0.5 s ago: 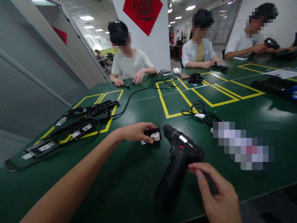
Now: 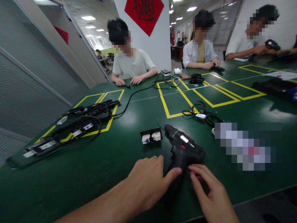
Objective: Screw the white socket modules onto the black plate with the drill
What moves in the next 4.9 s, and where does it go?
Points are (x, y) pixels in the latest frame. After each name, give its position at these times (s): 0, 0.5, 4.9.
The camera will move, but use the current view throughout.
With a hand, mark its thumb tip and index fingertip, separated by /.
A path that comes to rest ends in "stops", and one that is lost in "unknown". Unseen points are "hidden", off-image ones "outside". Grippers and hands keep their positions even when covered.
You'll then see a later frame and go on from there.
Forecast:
left hand: (180, 171)/(165, 172) (188, 199)/(177, 183) (144, 135)/(148, 134)
right hand: (194, 177)/(189, 170) (186, 169)/(183, 161) unknown

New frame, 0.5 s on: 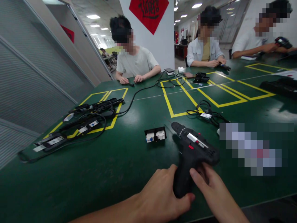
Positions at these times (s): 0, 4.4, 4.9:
left hand: (193, 198)/(182, 182) (149, 133)/(153, 132) (150, 133)/(154, 132)

